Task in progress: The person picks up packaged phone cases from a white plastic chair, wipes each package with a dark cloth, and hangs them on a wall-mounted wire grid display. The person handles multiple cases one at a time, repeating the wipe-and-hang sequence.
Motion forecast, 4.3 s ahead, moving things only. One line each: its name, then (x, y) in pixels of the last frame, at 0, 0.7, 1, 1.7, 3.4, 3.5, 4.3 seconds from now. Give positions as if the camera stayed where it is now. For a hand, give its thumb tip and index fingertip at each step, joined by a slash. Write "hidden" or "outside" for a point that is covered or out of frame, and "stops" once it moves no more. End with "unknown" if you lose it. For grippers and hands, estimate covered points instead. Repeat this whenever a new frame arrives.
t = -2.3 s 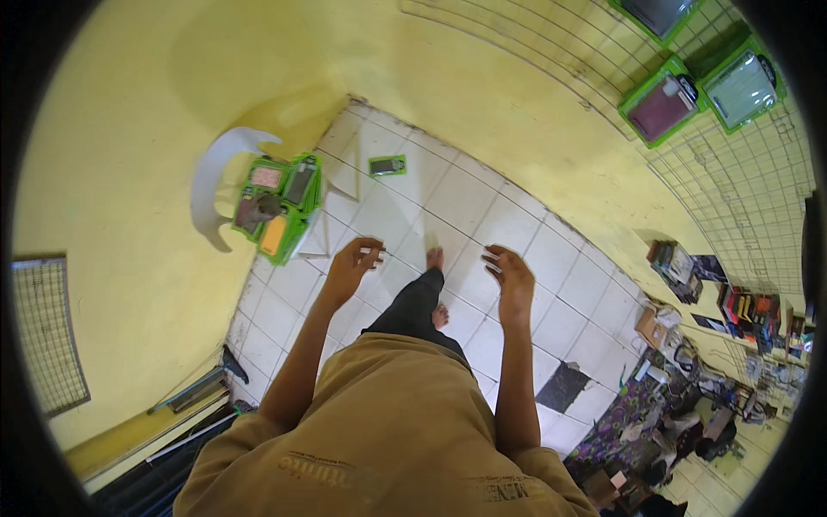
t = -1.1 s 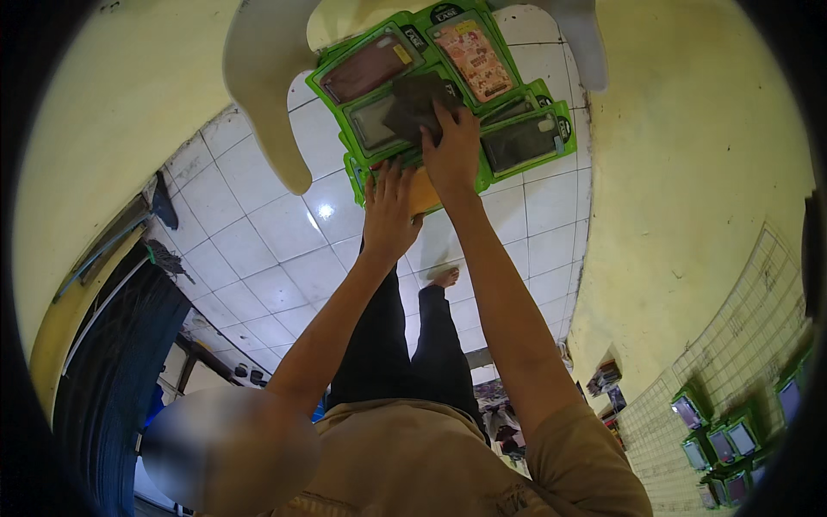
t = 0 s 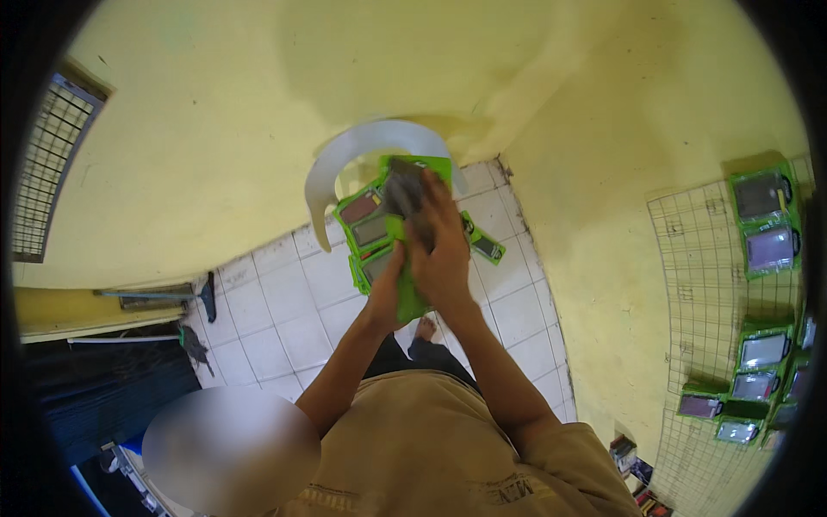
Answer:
dark wiping cloth: (407, 194) (526, 236) (495, 230) (436, 304) (407, 255) (416, 253) (400, 237)
orange phone case in green package: (408, 265) (426, 248) (418, 246) (421, 224) (398, 301) (392, 299) (349, 312)
left hand: (390, 243)/(425, 234) (403, 255)/(427, 247) (385, 247)/(420, 236) (369, 222)/(433, 216) (380, 274)/(389, 259) (374, 274)/(383, 260) (335, 293)/(344, 296)
right hand: (411, 231)/(415, 185) (506, 270)/(511, 230) (498, 248)/(494, 216) (431, 322)/(436, 290) (437, 266)/(413, 247) (438, 260)/(419, 238) (405, 241)/(409, 228)

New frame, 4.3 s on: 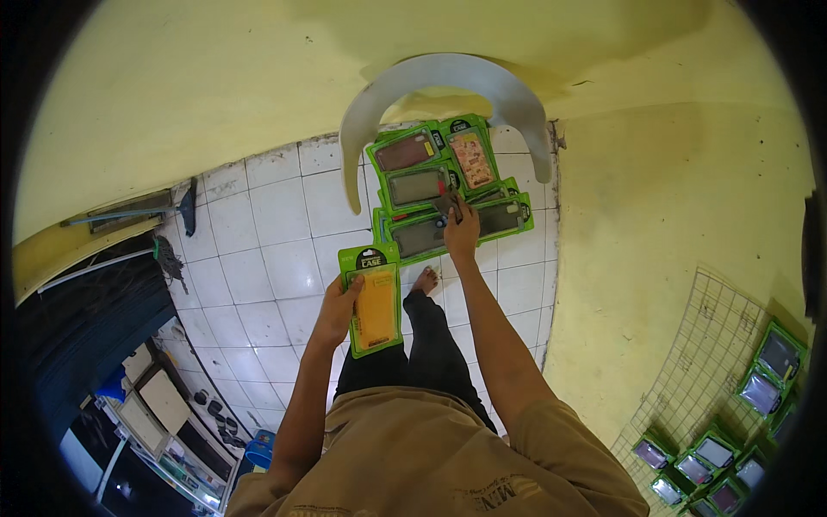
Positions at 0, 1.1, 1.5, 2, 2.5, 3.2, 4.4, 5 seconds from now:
orange phone case in green package: (373, 301) (539, 416) (544, 465) (555, 457) (585, 456) (674, 427) (681, 417) (670, 414)
left hand: (360, 275)/(369, 276) (556, 411)/(560, 399) (559, 469)/(566, 462) (575, 453)/(576, 449) (604, 452)/(608, 447) (691, 432)/(692, 426) (701, 429)/(700, 425) (685, 414)/(686, 407)
right hand: (449, 209)/(458, 193) (560, 424)/(554, 417) (553, 470)/(550, 463) (561, 465)/(554, 462) (598, 458)/(596, 451) (680, 444)/(680, 438) (695, 433)/(695, 431) (678, 427)/(678, 423)

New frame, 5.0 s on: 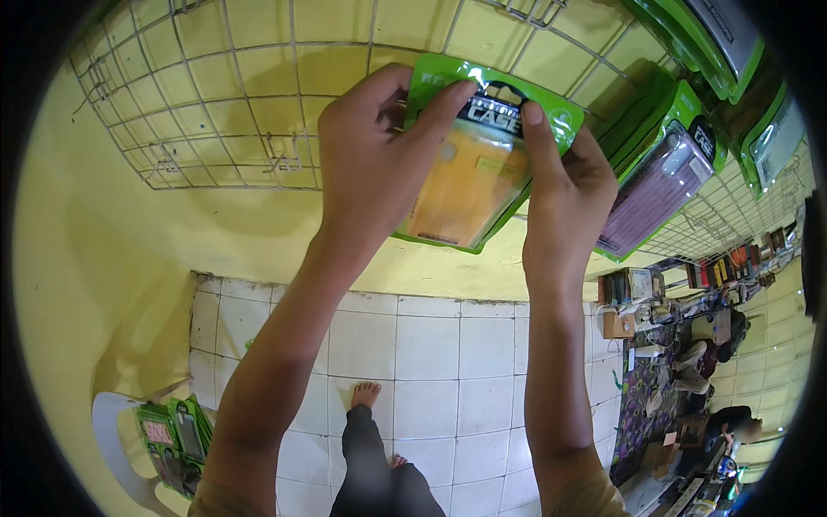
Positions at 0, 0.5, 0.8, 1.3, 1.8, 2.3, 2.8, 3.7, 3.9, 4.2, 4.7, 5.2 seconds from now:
dark wiping cloth: (184, 477) (184, 477) (184, 477) (184, 477) (184, 477) (184, 477) (184, 477) (190, 471) (205, 469) (196, 470) (176, 492) hidden
orange phone case in green package: (473, 162) (370, 290) (332, 130) (368, 74) (391, 69) stops
gray phone case with red sticker in green package: (176, 479) (176, 479) (176, 479) (176, 479) (176, 479) (176, 479) (176, 479) (176, 479) (191, 467) (191, 465) (175, 488) hidden
left hand: (463, 88)/(445, 88) (298, 162)/(300, 162) outside outside (297, 390)/(278, 369) outside unknown
right hand: (536, 106)/(524, 108) (453, 168)/(437, 160) outside/(410, 8) outside (430, 389)/(436, 377) outside outside (199, 481)/(177, 459) (212, 476)/(193, 458) (200, 474)/(183, 455) (176, 494)/(165, 474) unknown

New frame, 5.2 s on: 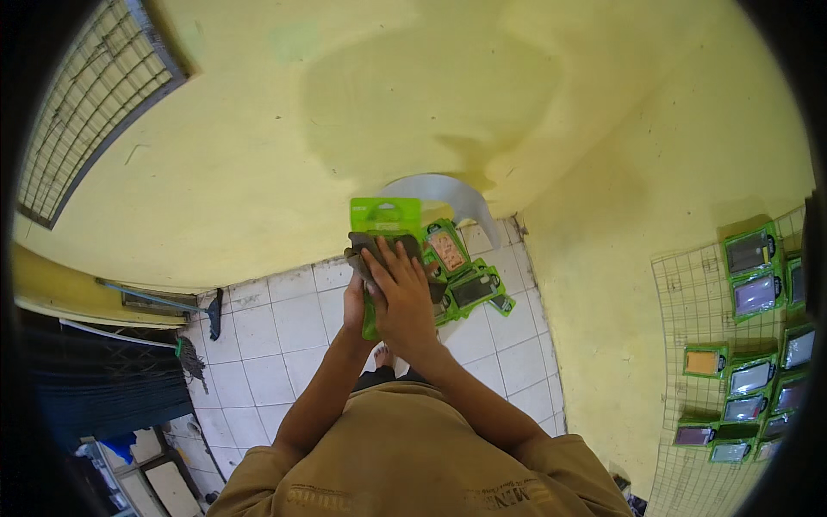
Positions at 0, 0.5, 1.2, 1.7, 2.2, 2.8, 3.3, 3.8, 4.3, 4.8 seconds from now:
dark wiping cloth: (384, 256) (416, 357) (457, 366) (531, 355) (518, 322) (502, 353) (530, 381) (472, 381) (417, 299) hidden
gray phone case with red sticker in green package: (385, 246) (345, 292) (414, 313) (466, 326) (487, 350) (457, 319) (436, 333) (382, 348) (383, 324) (441, 296)
left hand: (354, 262)/(392, 246) (306, 264)/(372, 253) (377, 302)/(423, 288) (446, 325)/(429, 299) (487, 340)/(480, 309) (435, 326)/(458, 307) (406, 333)/(417, 309) (356, 349)/(364, 329) (359, 319)/(368, 311) (426, 274)/(433, 277)
right hand: (375, 285)/(369, 249) (430, 324)/(420, 304) (450, 386)/(453, 354) (523, 334)/(521, 324) (515, 326)/(504, 308) (478, 377)/(464, 363) (525, 351)/(520, 330) (466, 365)/(456, 350) (422, 290)/(422, 289) (486, 301)/(483, 301)

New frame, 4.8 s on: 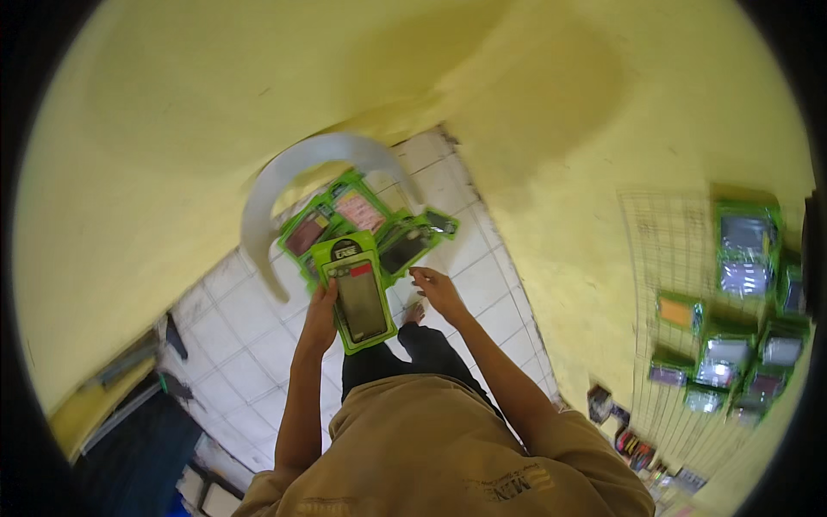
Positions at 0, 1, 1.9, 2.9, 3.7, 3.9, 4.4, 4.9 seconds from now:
dark wiping cloth: hidden hidden hidden (350, 269) (350, 269) (343, 267) (412, 294) (439, 322)
gray phone case with red sticker in green package: (358, 293) (685, 298) (687, 317) stops
black Keep Calm phone case in green package: (334, 262) (334, 262) (334, 262) (334, 262) (334, 262) (334, 262) (351, 257) (346, 271)
left hand: (333, 277)/(345, 271) (697, 285)/(695, 279) (700, 310)/(703, 305) (546, 314)/(548, 298) (354, 318)/(350, 310) (335, 298)/(332, 287) (351, 274)/(335, 248) (349, 295)/(331, 262)
right hand: (414, 273)/(412, 268) (697, 303)/(696, 298) (696, 327)/(698, 323) (571, 340)/(573, 337) (377, 301)/(383, 276) (345, 279)/(352, 251) (426, 295)/(428, 279) (450, 324)/(454, 311)

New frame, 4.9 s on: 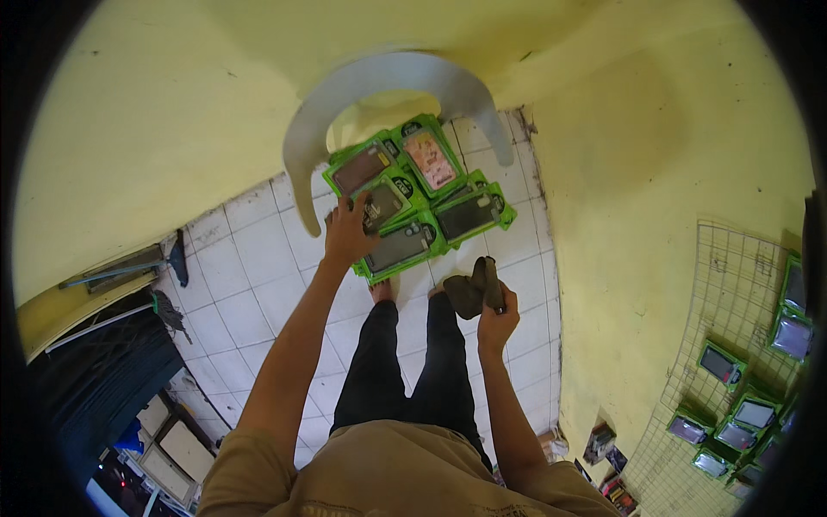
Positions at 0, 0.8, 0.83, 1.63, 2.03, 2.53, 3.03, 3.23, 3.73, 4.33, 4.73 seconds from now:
dark wiping cloth: (474, 290) (327, 323) (324, 332) (357, 235) (485, 263) (376, 201) (452, 264) (428, 234) (273, 131) stops
black Keep Calm phone case in green package: (381, 204) (246, 388) (230, 374) (233, 368) (326, 376) (323, 322) (300, 322) (352, 333) (380, 336) (441, 421) (591, 315)
left hand: (377, 236)/(366, 193) (166, 339)/(245, 258) (154, 328)/(231, 246) (143, 352)/(246, 236) (257, 327)/(259, 286) (261, 300)/(318, 260) (242, 295)/(268, 267) (304, 311)/(325, 293) (332, 299)/(359, 287) (460, 377)/(490, 354) (632, 279)/(628, 275)
right hand: (486, 296)/(494, 283) (353, 453)/(322, 444) (354, 460)/(322, 454) (336, 451)/(326, 424) (533, 386)/(533, 320) (389, 414)/(325, 411) (475, 292)/(468, 272) (437, 243)/(435, 225) (443, 275)/(434, 263) (509, 413)/(514, 394) (625, 312)/(627, 305)

